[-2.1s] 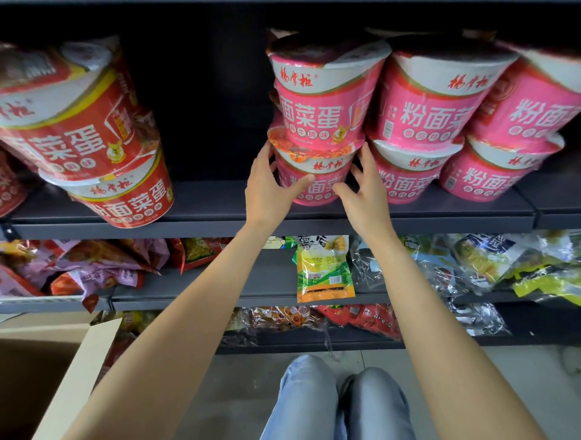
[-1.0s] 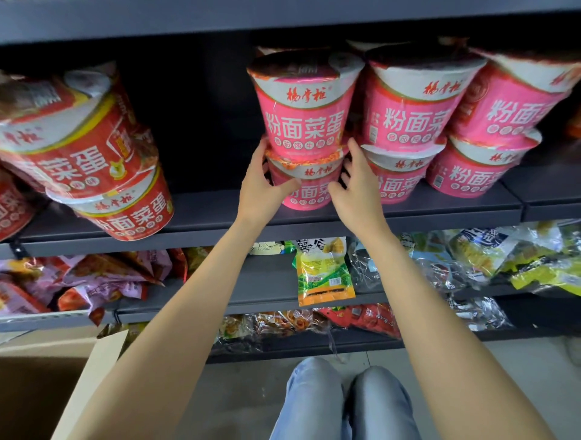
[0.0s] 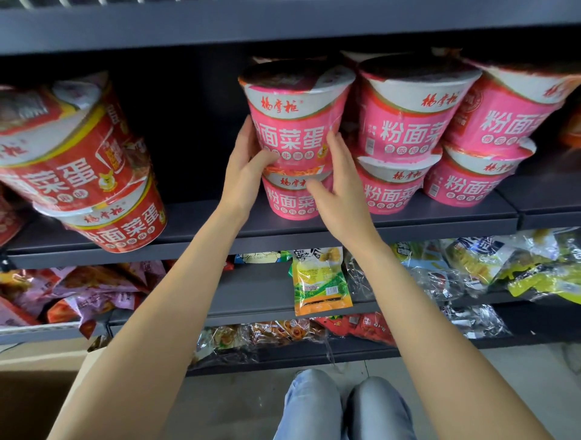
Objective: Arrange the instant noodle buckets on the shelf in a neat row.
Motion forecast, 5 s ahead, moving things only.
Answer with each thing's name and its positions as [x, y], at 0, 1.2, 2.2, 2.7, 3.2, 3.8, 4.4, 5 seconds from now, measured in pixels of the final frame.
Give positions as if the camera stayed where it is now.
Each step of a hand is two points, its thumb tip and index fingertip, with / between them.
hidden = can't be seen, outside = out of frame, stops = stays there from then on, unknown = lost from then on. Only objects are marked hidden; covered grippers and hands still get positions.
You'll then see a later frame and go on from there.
stack of two red noodle buckets: [77, 172] [77, 172] [77, 172] [137, 159] [207, 122] [215, 116] [212, 115] [205, 116]
left hand: [277, 155]/[260, 118] [297, 175]/[259, 129] [63, 232]/[4, 199] [131, 186]/[88, 151] [201, 138]/[173, 120] [213, 137]/[186, 129] [212, 141]/[193, 123] [197, 142]/[171, 113]
right hand: [307, 176]/[329, 129] [314, 176]/[336, 126] [118, 225]/[134, 173] [137, 191]/[178, 144] [212, 149]/[241, 112] [221, 158]/[250, 123] [218, 170]/[236, 138] [215, 158]/[231, 124]

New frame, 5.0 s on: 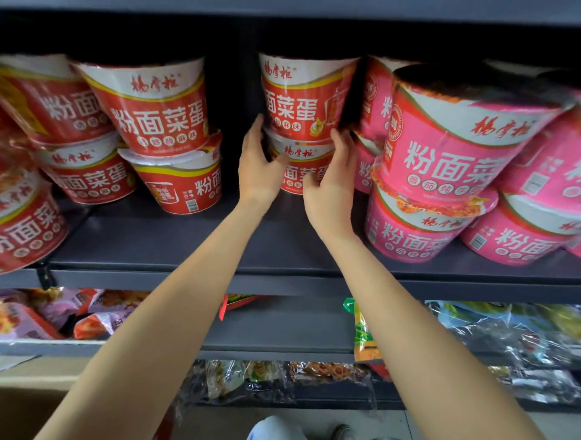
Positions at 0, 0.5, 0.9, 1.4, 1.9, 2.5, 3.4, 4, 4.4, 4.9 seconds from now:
stack of two red noodle buckets: [303, 122] [306, 121] [308, 120] [230, 143] stops
stack of two red noodle buckets: [163, 136] [163, 136] [163, 136] [163, 136] [175, 139] [310, 169] [316, 174] [318, 175] [318, 173] [316, 169]
left hand: [286, 152]/[258, 114] [287, 133]/[261, 100] [303, 140]/[279, 99] [170, 181]/[151, 152] [165, 150]/[128, 130] [278, 187]/[253, 155] [285, 191]/[280, 172] [268, 176]/[231, 146] [295, 182]/[267, 144] [307, 174]/[259, 135]
right hand: [308, 174]/[333, 135] [317, 145]/[342, 104] [298, 138]/[340, 99] [260, 182]/[245, 154] [189, 175]/[204, 126] [318, 251]/[349, 186] [329, 256]/[360, 198] [357, 234]/[379, 181] [335, 186]/[366, 136] [326, 187]/[368, 129]

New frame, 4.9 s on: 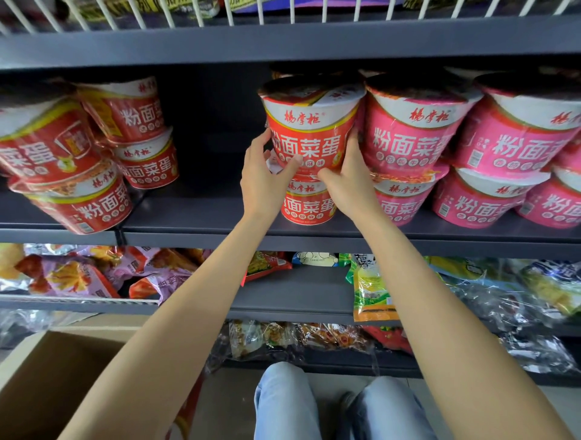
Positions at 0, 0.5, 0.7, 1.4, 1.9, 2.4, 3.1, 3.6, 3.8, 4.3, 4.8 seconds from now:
stack of two red noodle buckets: [56, 163] [56, 163] [56, 163] [56, 163] [56, 163] [56, 163] [59, 165] [169, 160] [212, 146] [226, 140] [237, 124]
left hand: [301, 155]/[269, 130] [307, 153]/[262, 126] [291, 160]/[259, 133] [290, 184]/[280, 154] [284, 195]/[271, 160] [120, 200]/[114, 178] [53, 186]/[25, 183] [185, 197]/[139, 167] [215, 186]/[180, 151] [213, 164]/[192, 152] [229, 160]/[208, 136]
right hand: [316, 165]/[346, 123] [318, 164]/[344, 123] [334, 171]/[347, 131] [313, 198]/[337, 156] [315, 200]/[334, 156] [171, 192]/[168, 175] [103, 195]/[107, 150] [189, 197]/[205, 153] [214, 188]/[245, 149] [227, 187]/[255, 154] [238, 170]/[261, 140]

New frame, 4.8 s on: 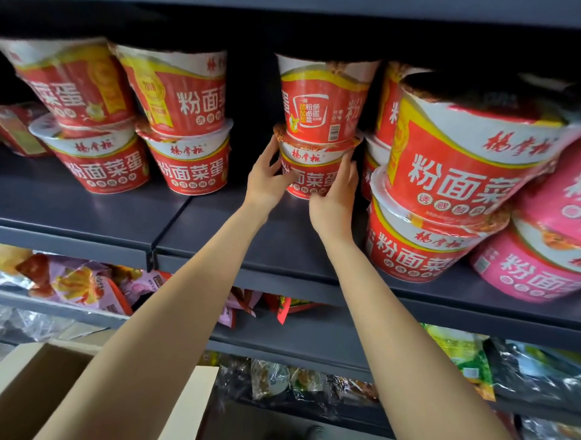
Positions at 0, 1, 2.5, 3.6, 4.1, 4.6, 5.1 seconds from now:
left hand: [303, 173]/[276, 137] [318, 128]/[293, 97] [297, 153]/[265, 116] [304, 139]/[286, 95] [307, 142]/[281, 97] [292, 137]/[277, 105] [174, 156]/[140, 140]
right hand: [311, 187]/[348, 152] [323, 135]/[366, 113] [308, 165]/[354, 127] [295, 155]/[346, 115] [311, 169]/[351, 126] [305, 186]/[331, 140] [217, 150]/[230, 132]

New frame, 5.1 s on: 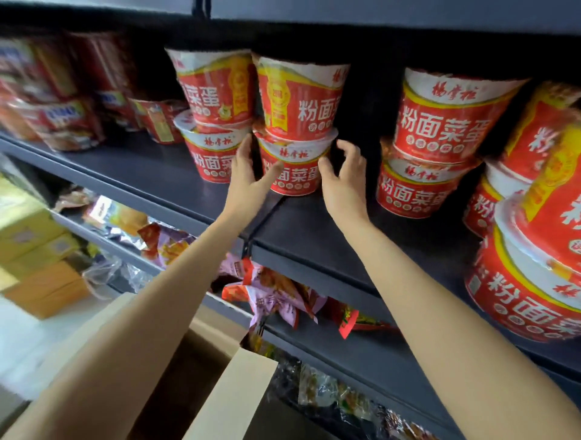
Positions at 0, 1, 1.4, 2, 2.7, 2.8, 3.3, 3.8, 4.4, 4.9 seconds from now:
stack of two red noodle buckets: [296, 127] [399, 183] [418, 191] [415, 189] [420, 191] [417, 190] [414, 185] [419, 184] [415, 184] [435, 191]
left hand: [283, 158]/[253, 139] [409, 218]/[328, 173] [432, 225]/[358, 182] [404, 200]/[349, 170] [436, 176]/[382, 136] [439, 177]/[359, 125] [458, 210]/[372, 118] [459, 212]/[383, 119] [442, 209]/[377, 123] [217, 184]/[213, 168]
right hand: [323, 156]/[336, 141] [411, 212]/[448, 176] [444, 235]/[502, 199] [451, 278]/[489, 220] [425, 273]/[496, 204] [448, 255]/[518, 194] [441, 250]/[500, 180] [487, 233]/[549, 174] [461, 236]/[522, 172] [281, 203]/[271, 182]

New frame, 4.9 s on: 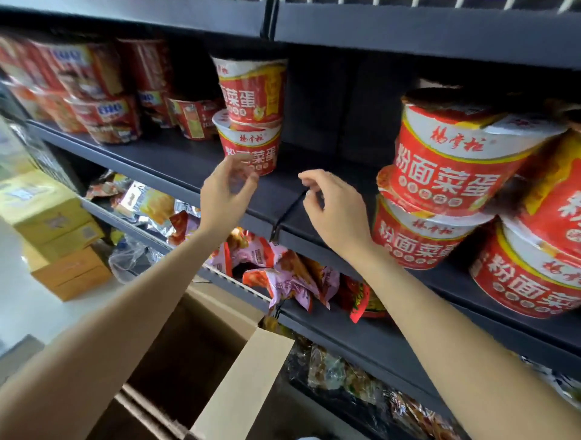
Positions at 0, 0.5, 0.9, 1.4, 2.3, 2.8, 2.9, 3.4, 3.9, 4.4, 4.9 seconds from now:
stack of two red noodle buckets: [251, 116] [253, 116] [330, 133] [346, 137] [340, 147] [339, 149] [339, 150] [338, 151] [334, 149] [328, 152] [329, 153]
left hand: [254, 173]/[251, 159] [233, 124]/[230, 123] [302, 141]/[297, 135] [325, 150]/[308, 133] [313, 159]/[291, 141] [304, 159]/[285, 146] [302, 159]/[286, 146] [314, 166]/[284, 147] [294, 113]/[297, 115] [308, 154]/[291, 124] [309, 168]/[289, 129]
right hand: [310, 190]/[301, 172] [256, 145]/[279, 114] [320, 163]/[359, 132] [320, 199]/[341, 154] [315, 203]/[318, 172] [336, 205]/[332, 166] [337, 206]/[331, 170] [345, 213]/[345, 170] [330, 178]/[368, 127] [329, 169]/[376, 120] [335, 173]/[383, 128]

